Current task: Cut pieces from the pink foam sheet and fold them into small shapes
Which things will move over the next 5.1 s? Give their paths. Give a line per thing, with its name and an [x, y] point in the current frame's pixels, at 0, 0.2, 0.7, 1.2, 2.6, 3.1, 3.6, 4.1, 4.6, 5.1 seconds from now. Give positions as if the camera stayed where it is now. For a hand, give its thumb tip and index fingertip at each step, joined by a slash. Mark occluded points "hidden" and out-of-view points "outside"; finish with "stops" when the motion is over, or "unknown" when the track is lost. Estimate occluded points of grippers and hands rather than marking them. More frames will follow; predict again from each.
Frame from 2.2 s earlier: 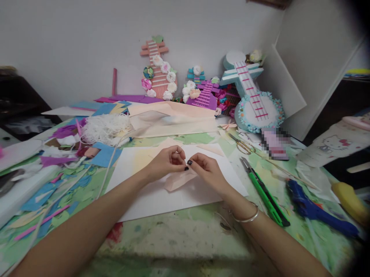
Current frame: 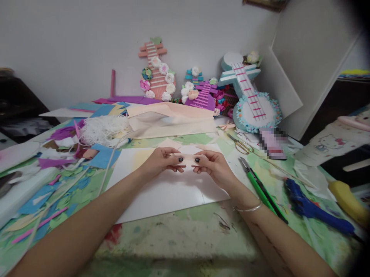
pink sheet piece: [189, 160] [189, 158] [189, 160] [190, 161] [184, 160] [188, 177] [193, 166] [190, 164] stops
left hand: [185, 160]/[183, 159] [184, 157]/[184, 156] [179, 160]/[182, 157] [177, 159]/[181, 158] [179, 153]/[174, 146] [190, 168]/[184, 153] [194, 168]/[190, 167] [191, 165]/[185, 166] [189, 165]/[184, 166] [189, 165]/[181, 164]
right hand: [197, 160]/[194, 158] [199, 160]/[195, 156] [201, 163]/[199, 158] [205, 161]/[200, 159] [189, 167]/[191, 167] [186, 165]/[188, 163] [196, 159]/[197, 154] [193, 161]/[191, 155] [192, 162]/[193, 159] [194, 162]/[196, 158]

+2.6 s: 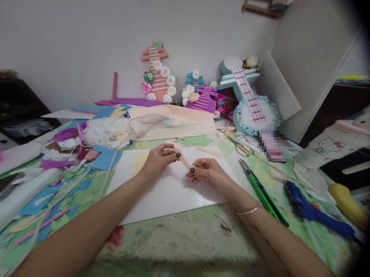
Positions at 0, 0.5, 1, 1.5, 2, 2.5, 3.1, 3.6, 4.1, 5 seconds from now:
pink sheet piece: [185, 162] [189, 179] [194, 168] [192, 166] [191, 166] [192, 166] [192, 166] [193, 165] [190, 168] [191, 168]
left hand: [180, 155]/[175, 148] [191, 170]/[186, 155] [196, 170]/[191, 169] [193, 167]/[187, 168] [191, 167]/[185, 168] [191, 167]/[183, 166] [189, 168]/[184, 166] [187, 167]/[184, 165] [188, 169]/[186, 167] [190, 170]/[186, 166]
right hand: [191, 169]/[192, 169] [188, 167]/[190, 165] [198, 161]/[199, 156] [195, 163]/[193, 157] [194, 164]/[194, 161] [195, 164]/[198, 160] [196, 165]/[196, 160] [199, 163]/[199, 162] [195, 168]/[192, 165] [196, 167]/[194, 169]

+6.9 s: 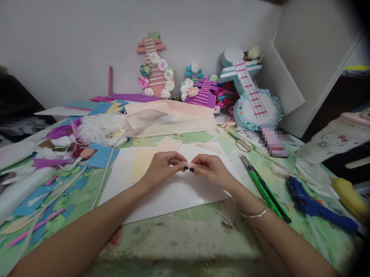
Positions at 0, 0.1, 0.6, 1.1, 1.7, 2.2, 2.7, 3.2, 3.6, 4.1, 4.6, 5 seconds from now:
pink sheet piece: [189, 165] [189, 164] [190, 163] [190, 163] [189, 167] [191, 167] [192, 167] [193, 167] [197, 167] [195, 167] stops
folded pink strip: [207, 147] [207, 147] [207, 147] [207, 147] [207, 147] [207, 147] [207, 147] [207, 147] [206, 149] [192, 156] [193, 161] [192, 164]
left hand: [190, 166]/[187, 165] [188, 164]/[186, 162] [187, 163]/[187, 164] [186, 163]/[186, 162] [182, 166]/[180, 167] [182, 167]/[190, 171] [181, 170]/[181, 177] [181, 171]/[181, 178] [184, 165]/[186, 162] [179, 166]/[180, 166] stops
right hand: [191, 168]/[191, 169] [193, 168]/[193, 167] [194, 166]/[192, 164] [196, 164]/[196, 160] [198, 164]/[195, 166] [199, 165]/[191, 165] [203, 166]/[199, 172] [219, 156]/[209, 158] [216, 152]/[212, 151] [202, 157]/[201, 158] [202, 159]/[200, 159] [202, 164]/[198, 164]

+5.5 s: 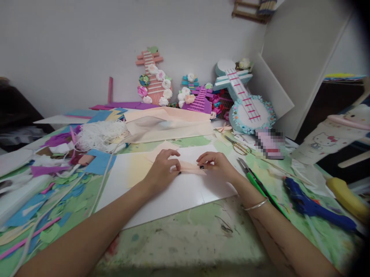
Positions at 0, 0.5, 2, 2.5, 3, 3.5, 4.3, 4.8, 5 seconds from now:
folded pink strip: [190, 166] [191, 165] [190, 174] [191, 168] [189, 167] [189, 170] [190, 167] [190, 173] [189, 172]
left hand: [177, 168]/[179, 171] [178, 168]/[180, 171] [178, 169]/[181, 171] [181, 170]/[182, 168] [176, 168]/[181, 166] [180, 172]/[181, 172] [177, 172]/[184, 168] [177, 172]/[183, 169] [183, 174]/[184, 169]
right hand: [202, 166]/[197, 167] [205, 167]/[199, 168] [198, 179]/[198, 178] [201, 167]/[198, 170] [199, 171]/[195, 169] [198, 173]/[195, 174] [198, 167]/[194, 160] [198, 171]/[194, 172] [199, 171]/[195, 172]

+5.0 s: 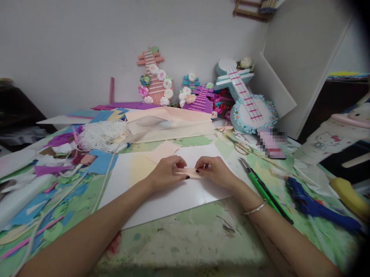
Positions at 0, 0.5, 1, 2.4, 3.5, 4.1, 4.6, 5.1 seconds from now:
pink sheet piece: [191, 174] [190, 174] [191, 167] [185, 162] [190, 158] [211, 150] stops
folded pink strip: [191, 172] [190, 171] [191, 165] [185, 162] [190, 158] [211, 150] stops
left hand: [184, 174]/[185, 169] [179, 169]/[182, 169] [183, 164]/[176, 162] [182, 159]/[182, 156] [172, 156]/[174, 154] [162, 161]/[162, 160] [161, 161]/[161, 160] [158, 162]/[162, 162]
right hand: [201, 171]/[196, 172] [202, 170]/[197, 170] [204, 164]/[199, 165] [198, 162]/[196, 160] [201, 160]/[199, 158] [216, 153]/[212, 147] [210, 154]/[207, 148] [207, 156]/[204, 149]

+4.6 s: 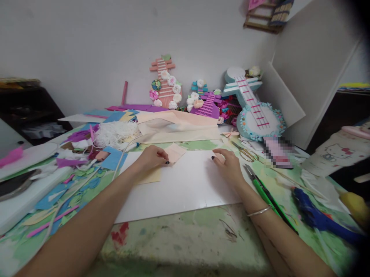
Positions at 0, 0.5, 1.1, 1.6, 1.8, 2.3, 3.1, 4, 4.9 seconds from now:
pink square sheet: [174, 153] [174, 153] [173, 156] [173, 155] [174, 155] [183, 158] [190, 169] [191, 170] [193, 174]
pink square sheet: hidden hidden hidden [173, 155] [174, 155] [181, 156] [185, 160] [169, 154] [169, 154]
left hand: [168, 162]/[167, 161] [165, 163]/[169, 163] [163, 163]/[166, 164] [165, 156]/[167, 155] [172, 156]/[172, 155] [184, 167]/[184, 167] [182, 161]/[182, 161] [163, 148]/[161, 144] [184, 180]/[188, 185]
right hand: [216, 158]/[212, 152] [212, 160]/[209, 153] [211, 161]/[208, 154] [209, 162]/[206, 155] [205, 166]/[201, 156] [198, 173]/[191, 160] [201, 171]/[195, 172] [203, 176]/[198, 176] [204, 179]/[199, 182]

